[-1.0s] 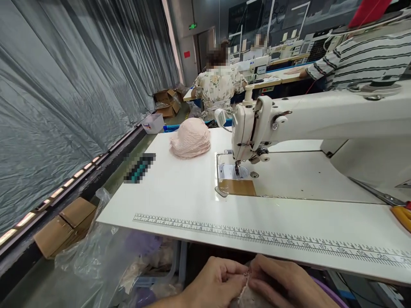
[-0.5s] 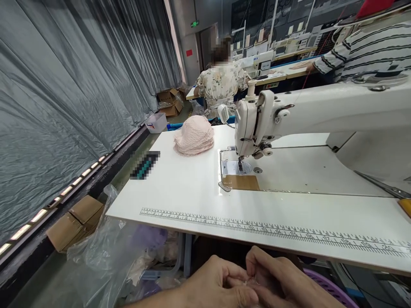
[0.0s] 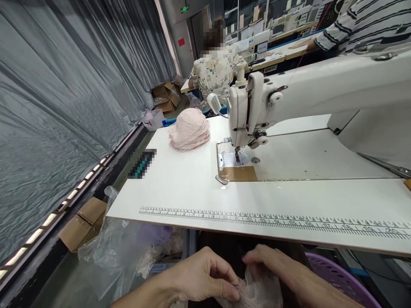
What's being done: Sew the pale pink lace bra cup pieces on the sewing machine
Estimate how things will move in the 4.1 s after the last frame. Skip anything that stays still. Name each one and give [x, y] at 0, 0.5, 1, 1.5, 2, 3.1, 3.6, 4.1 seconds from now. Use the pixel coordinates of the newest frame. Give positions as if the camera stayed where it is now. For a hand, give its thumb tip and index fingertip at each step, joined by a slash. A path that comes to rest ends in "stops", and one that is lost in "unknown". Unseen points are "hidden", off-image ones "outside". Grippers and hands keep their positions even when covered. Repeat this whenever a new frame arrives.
single pale pink lace bra cup piece: [257, 291] [239, 287] [244, 291] [239, 292] [247, 295] [210, 254] [227, 285] [234, 279]
left hand: [248, 301]/[246, 296] [237, 275]/[229, 285] [244, 292]/[239, 292] [239, 283]/[240, 287] [238, 293]/[238, 289] [202, 238]/[196, 247] [222, 284]/[220, 284] [221, 280]/[225, 280]
right hand: outside/[244, 270] outside/[250, 287] [253, 298]/[265, 302] [256, 305]/outside outside/[258, 302] unknown

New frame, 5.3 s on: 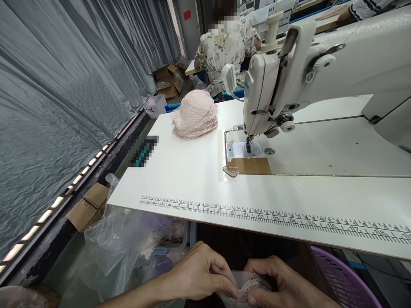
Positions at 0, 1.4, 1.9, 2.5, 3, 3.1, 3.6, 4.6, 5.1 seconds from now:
single pale pink lace bra cup piece: [247, 289] [248, 291] [248, 296] [247, 292] [243, 291] [240, 290] [244, 293] [247, 294] [233, 275]
left hand: [240, 290]/[238, 291] [236, 294]/[237, 288] [244, 295]/[244, 293] [237, 299]/[237, 296] [221, 302]/[240, 297] outside/[242, 292] outside/[240, 295] [239, 306]/[239, 298] [224, 299]/[227, 292]
right hand: [245, 295]/[252, 296] [268, 303]/[255, 292] [252, 305]/[258, 305] [257, 296]/[268, 300] [253, 290]/[263, 307] [250, 291]/outside [255, 304]/[255, 300] [259, 301]/[261, 300] unknown

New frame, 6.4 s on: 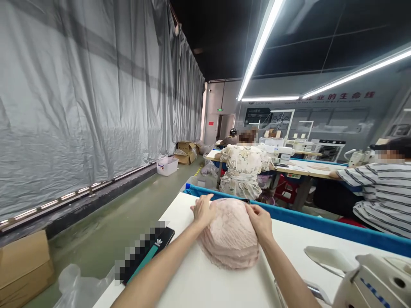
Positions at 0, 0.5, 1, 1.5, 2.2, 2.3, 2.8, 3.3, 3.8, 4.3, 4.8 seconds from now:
stack of pale pink lace bra cups: [230, 240] [230, 269] outside hidden hidden hidden hidden hidden hidden hidden hidden
left hand: [217, 202]/[214, 196] [224, 231]/[224, 231] outside/[275, 293] unknown
right hand: [245, 203]/[246, 204] [268, 262]/[254, 254] unknown

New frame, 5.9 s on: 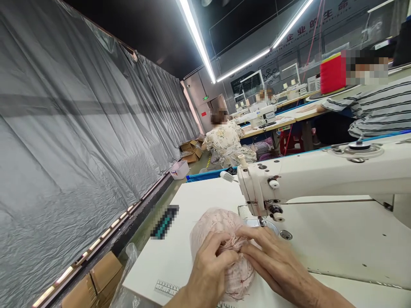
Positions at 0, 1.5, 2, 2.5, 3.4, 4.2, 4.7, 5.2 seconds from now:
left hand: [227, 255]/[241, 259] [226, 263]/[232, 253] [218, 254]/[234, 264] [215, 255]/[236, 251] [215, 258]/[237, 258] [217, 247]/[226, 253] [225, 262]/[230, 257] [216, 252]/[230, 261]
right hand: [252, 248]/[244, 254] [241, 250]/[239, 258] [252, 265]/[242, 270] [243, 254]/[238, 259] [246, 259]/[238, 264] [247, 264]/[234, 264] [243, 257]/[234, 258] [246, 270]/[234, 271]

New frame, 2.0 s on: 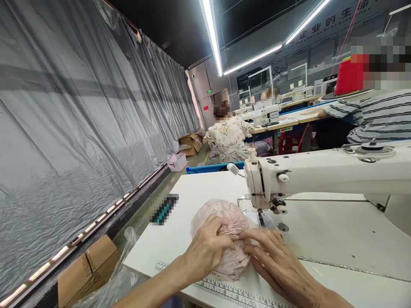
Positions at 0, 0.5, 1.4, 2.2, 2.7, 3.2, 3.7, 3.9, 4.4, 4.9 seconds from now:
left hand: [222, 238]/[237, 248] [219, 239]/[241, 237] [219, 242]/[241, 243] [222, 232]/[230, 238] [228, 246]/[234, 241] [221, 237]/[234, 245] [226, 252]/[237, 245] [224, 238]/[227, 242] [215, 236]/[223, 246] [219, 243]/[224, 241]
right hand: [255, 250]/[245, 253] [247, 239]/[242, 244] [250, 244]/[241, 249] [250, 249]/[238, 248] [248, 242]/[239, 243] [248, 253]/[236, 254] [248, 244]/[238, 247] [246, 240]/[236, 239] [238, 252]/[232, 257] [238, 247]/[230, 248]

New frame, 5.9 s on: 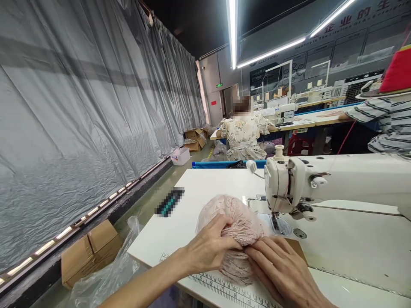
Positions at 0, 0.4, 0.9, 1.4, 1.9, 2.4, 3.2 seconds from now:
left hand: [227, 245]/[242, 249] [229, 233]/[234, 237] [223, 240]/[234, 250] [231, 240]/[229, 241] [224, 240]/[231, 252] [225, 236]/[230, 239] [226, 241]/[240, 246]
right hand: [255, 255]/[245, 256] [253, 256]/[245, 257] [244, 259]/[235, 257] [246, 255]/[237, 253] [245, 264]/[234, 262] [242, 264]/[235, 259] [257, 264]/[241, 255]

